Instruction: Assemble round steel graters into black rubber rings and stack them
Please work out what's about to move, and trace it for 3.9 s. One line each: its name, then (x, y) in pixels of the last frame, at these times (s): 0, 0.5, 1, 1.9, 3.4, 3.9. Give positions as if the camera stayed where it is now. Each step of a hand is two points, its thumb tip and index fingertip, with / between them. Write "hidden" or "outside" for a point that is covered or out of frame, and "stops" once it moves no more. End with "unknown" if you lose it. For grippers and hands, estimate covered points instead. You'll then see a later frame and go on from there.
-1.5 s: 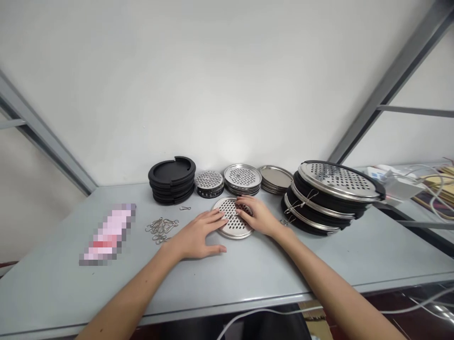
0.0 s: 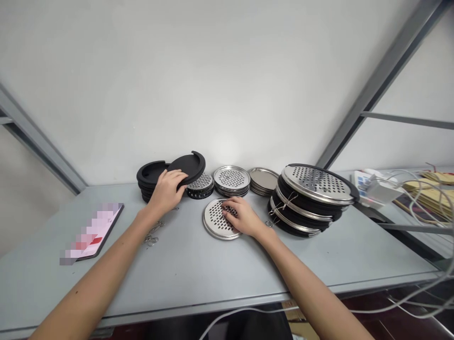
round perforated steel grater: (223, 218) (239, 222) (237, 219) (237, 218) (216, 222) (211, 220)
black rubber ring: (184, 170) (200, 222) (192, 232) (189, 231) hidden (200, 228)
left hand: (185, 184)/(190, 179) (173, 229)/(183, 231) (168, 227)/(181, 228) (190, 244)/(197, 223) unknown
right hand: (224, 211)/(220, 207) (235, 202)/(237, 209) (237, 201)/(236, 204) (225, 238)/(219, 215) (227, 211)/(223, 208) (225, 212)/(221, 209)

